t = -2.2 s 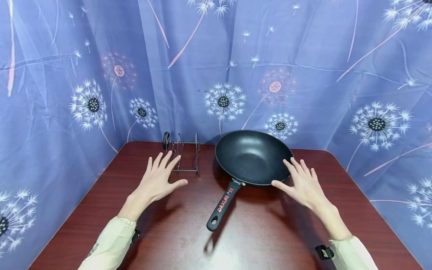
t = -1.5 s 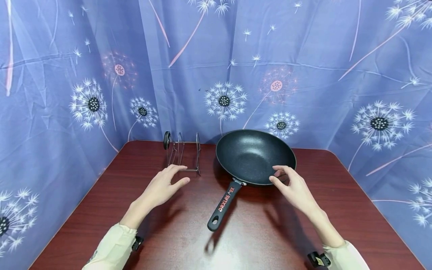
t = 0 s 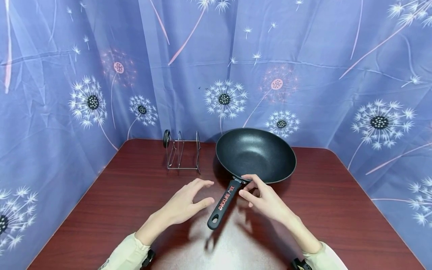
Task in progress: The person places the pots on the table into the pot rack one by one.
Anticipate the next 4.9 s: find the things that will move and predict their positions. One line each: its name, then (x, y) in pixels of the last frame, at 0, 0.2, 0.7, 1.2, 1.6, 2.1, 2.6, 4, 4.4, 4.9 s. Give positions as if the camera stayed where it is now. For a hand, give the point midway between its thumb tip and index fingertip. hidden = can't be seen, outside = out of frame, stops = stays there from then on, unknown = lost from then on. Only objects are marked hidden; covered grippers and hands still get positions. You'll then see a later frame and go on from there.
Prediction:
left hand: (216, 192) (220, 199) (229, 205) (230, 206) (230, 203) (231, 202) stops
right hand: (242, 185) (238, 188) (232, 190) (232, 188) (232, 186) (233, 184) (233, 184) stops

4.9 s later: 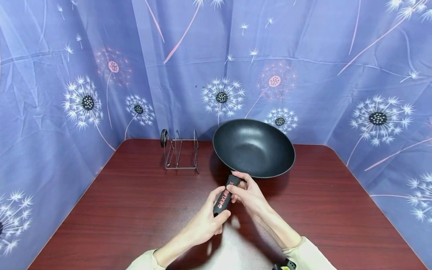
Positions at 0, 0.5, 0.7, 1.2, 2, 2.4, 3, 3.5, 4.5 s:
black wok with long handle: (252, 151) (252, 146) (252, 144) (251, 140) (248, 131) (248, 128) (243, 122) (239, 114) (236, 108)
left hand: (231, 199) (231, 198) (231, 199) (231, 198) (228, 200) (226, 199) (223, 201) (219, 199) (219, 197)
right hand: (232, 180) (232, 178) (232, 178) (231, 176) (229, 175) (229, 175) (225, 175) (222, 172) (220, 173)

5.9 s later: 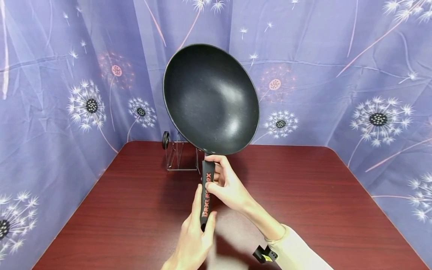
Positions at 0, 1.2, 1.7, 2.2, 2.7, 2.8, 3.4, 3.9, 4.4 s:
black wok with long handle: (211, 103) (181, 96) (176, 95) (168, 97) (163, 96) (160, 95) (155, 99) (154, 105) (157, 106)
left hand: (209, 200) (191, 198) (184, 196) (177, 195) (171, 194) (171, 194) (167, 193) stops
right hand: (208, 171) (185, 167) (180, 166) (173, 167) (167, 167) (167, 166) (162, 166) (162, 166) (165, 164)

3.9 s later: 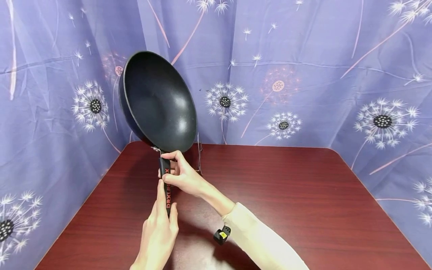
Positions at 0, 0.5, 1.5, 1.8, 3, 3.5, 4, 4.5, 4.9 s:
black wok with long handle: (158, 106) (161, 107) (164, 107) (165, 106) (173, 107) (176, 108) (177, 109) (178, 109) (182, 111)
left hand: (170, 193) (172, 191) (176, 190) (176, 191) (181, 190) (183, 191) (185, 191) (186, 192) (188, 193)
right hand: (165, 167) (168, 165) (170, 163) (171, 162) (178, 162) (180, 163) (181, 164) (183, 165) (186, 166)

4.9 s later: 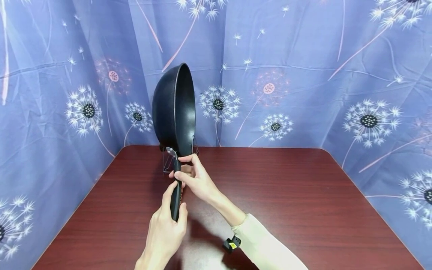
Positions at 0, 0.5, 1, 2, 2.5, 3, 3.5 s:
black wok with long handle: (174, 113) (176, 115) (179, 117) (185, 124) (187, 130) (190, 133) (193, 134)
left hand: (182, 194) (184, 196) (185, 197) (191, 200) (192, 201) (196, 202) (196, 201)
right hand: (179, 167) (182, 168) (184, 170) (190, 174) (192, 177) (195, 178) (197, 178)

